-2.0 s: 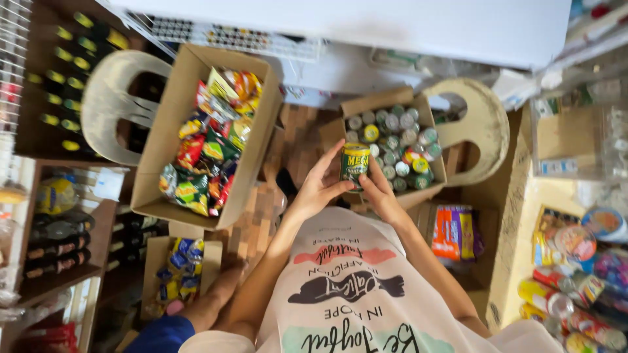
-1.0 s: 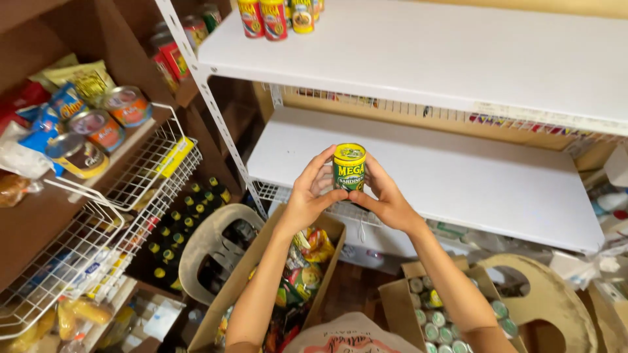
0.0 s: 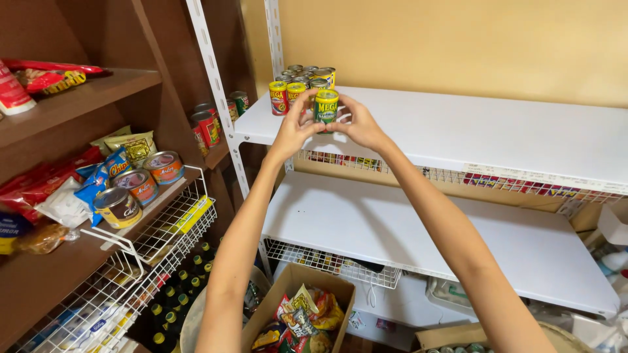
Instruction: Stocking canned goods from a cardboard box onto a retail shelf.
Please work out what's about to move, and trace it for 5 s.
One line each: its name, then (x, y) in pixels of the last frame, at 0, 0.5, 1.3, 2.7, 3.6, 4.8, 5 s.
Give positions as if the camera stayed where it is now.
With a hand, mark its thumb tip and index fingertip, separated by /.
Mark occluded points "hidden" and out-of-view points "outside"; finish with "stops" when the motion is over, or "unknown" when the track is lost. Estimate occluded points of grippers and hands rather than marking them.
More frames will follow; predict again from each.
left hand: (323, 126)/(317, 90) (321, 137)/(312, 106) (323, 135)/(320, 108) (316, 132)/(312, 106) (316, 133)/(311, 106) (382, 164)/(383, 159) (419, 201)/(421, 194)
right hand: (329, 127)/(329, 97) (325, 138)/(326, 112) (323, 134)/(331, 106) (326, 140)/(322, 116) (325, 140)/(321, 116) (387, 173)/(388, 164) (421, 208)/(424, 199)

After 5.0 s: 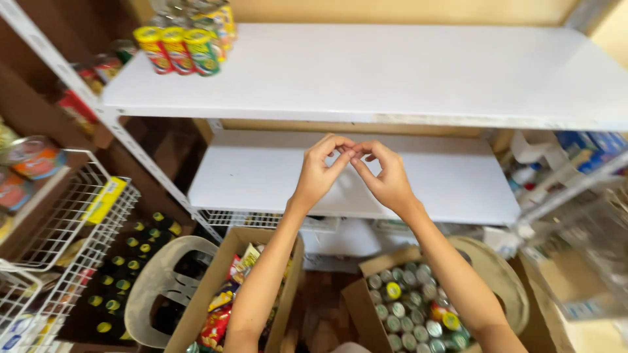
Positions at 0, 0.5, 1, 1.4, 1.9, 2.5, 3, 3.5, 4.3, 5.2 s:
green and orange Mega can with dark lid: hidden hidden hidden hidden (382, 282) (382, 282) (385, 280) (399, 292) (377, 315) (286, 271)
left hand: (349, 153)/(350, 144) (418, 236)/(420, 231) (430, 284)/(431, 276) (418, 307)/(418, 302) (395, 310)/(393, 305) (380, 299)/(373, 274) (381, 295)/(380, 271) (400, 296)/(393, 276) (377, 331)/(361, 293) (289, 292)/(265, 256)
right hand: (352, 160)/(355, 149) (421, 243)/(421, 234) (431, 292)/(434, 283) (417, 313)/(418, 307) (391, 313)/(393, 307) (378, 298)/(390, 284) (387, 296)/(395, 279) (402, 296)/(405, 288) (385, 329)/(388, 300) (297, 289)/(302, 250)

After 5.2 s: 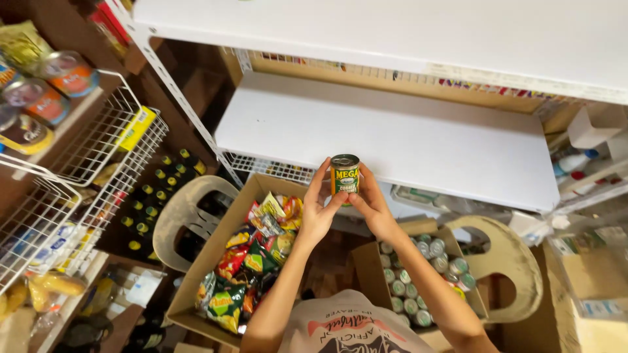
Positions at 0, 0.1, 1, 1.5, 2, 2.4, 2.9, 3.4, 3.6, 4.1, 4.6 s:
green and orange Mega can with dark lid: (344, 176) (336, 166) (278, 6) outside outside outside outside stops
left hand: (346, 193)/(328, 159) (336, 182)/(319, 148) (278, 29)/outside (274, 6)/outside outside (237, 0)/outside outside outside outside stops
right hand: (353, 193)/(360, 163) (342, 184)/(348, 150) (281, 34)/outside (280, 14)/outside (265, 8)/outside (241, 10)/outside (240, 4)/outside (240, 3)/outside (240, 3)/outside (240, 6)/outside (242, 9)/outside

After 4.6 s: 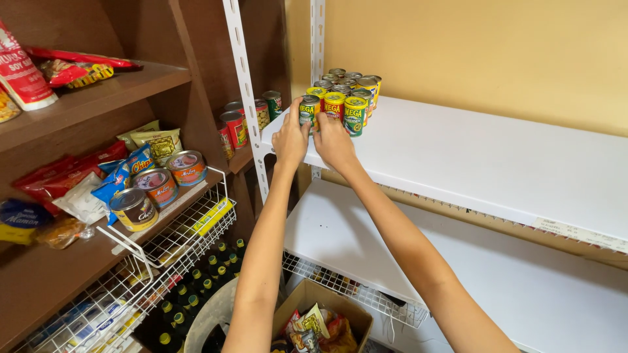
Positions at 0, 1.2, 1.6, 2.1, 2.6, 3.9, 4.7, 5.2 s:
green Mega can with yellow lid: (354, 116) (354, 116) (354, 116) (351, 112) (353, 111) (350, 102) stops
green and orange Mega can with dark lid: (309, 113) (310, 116) (310, 113) (311, 114) (312, 115) (316, 111) (290, 92) (290, 92)
left hand: (309, 124)/(298, 98) (309, 125)/(300, 99) (310, 124)/(299, 98) (310, 126)/(300, 95) (311, 127)/(300, 97) (315, 127)/(293, 93) (510, 309)/(511, 305) outside
right hand: (314, 132)/(319, 119) (319, 138)/(328, 119) (318, 137)/(324, 126) (342, 134)/(339, 127) (341, 134)/(342, 129) (335, 131)/(335, 133) (521, 318)/(521, 303) outside

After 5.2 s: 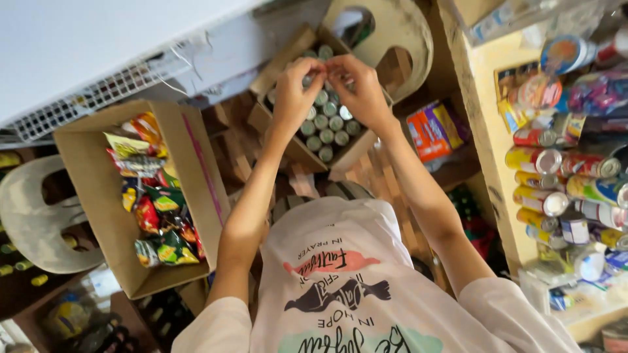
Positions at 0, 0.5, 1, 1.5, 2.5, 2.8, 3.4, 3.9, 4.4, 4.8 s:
olive and yellow Mega can with green lid: hidden (362, 109) (355, 102) (354, 104) (278, 129) (217, 166) outside outside outside outside
left hand: (323, 73)/(321, 69) (323, 104)/(322, 102) (335, 115)/(335, 108) (346, 114)/(345, 94) (289, 148)/(256, 115) (239, 179)/(194, 148) (55, 191)/outside outside outside outside
right hand: (330, 78)/(329, 65) (324, 107)/(321, 99) (341, 115)/(339, 102) (353, 113)/(359, 92) (296, 142)/(289, 100) (249, 179)/(221, 126) (65, 187)/outside outside outside outside

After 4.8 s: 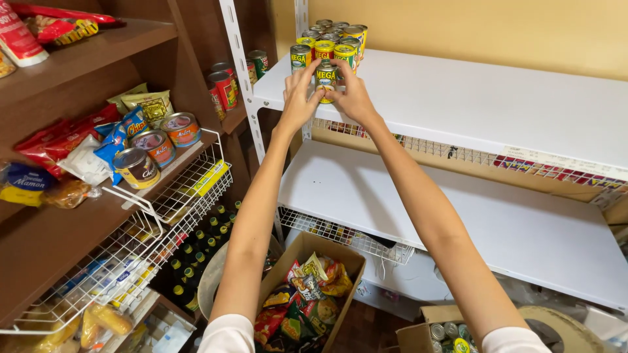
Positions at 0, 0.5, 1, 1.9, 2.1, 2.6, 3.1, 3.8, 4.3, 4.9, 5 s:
green and orange Mega can with dark lid: (300, 61) (317, 66) (311, 72) (306, 76) (306, 75) (306, 75) hidden hidden hidden hidden hidden
can with yellow pull-tab lid: (461, 346) (461, 346) (461, 346) (461, 346) (461, 346) (461, 346) (461, 346) (461, 346) (461, 346) (430, 300) (432, 300)
left hand: (324, 94)/(317, 61) (319, 85)/(308, 51) (314, 91)/(303, 59) (313, 94)/(290, 60) (314, 93)/(302, 72) (404, 170)/(403, 164) (519, 301)/(517, 297) outside (450, 333)/(451, 327) (421, 311)/(423, 286) (424, 310)/(421, 286)
right hand: (324, 93)/(330, 62) (333, 95)/(340, 63) (328, 96)/(336, 64) (324, 101)/(341, 62) (331, 105)/(356, 65) (412, 168)/(407, 163) (519, 304)/(519, 295) outside/(506, 352) (451, 335)/(450, 327) (425, 317)/(435, 296) (424, 318)/(433, 295)

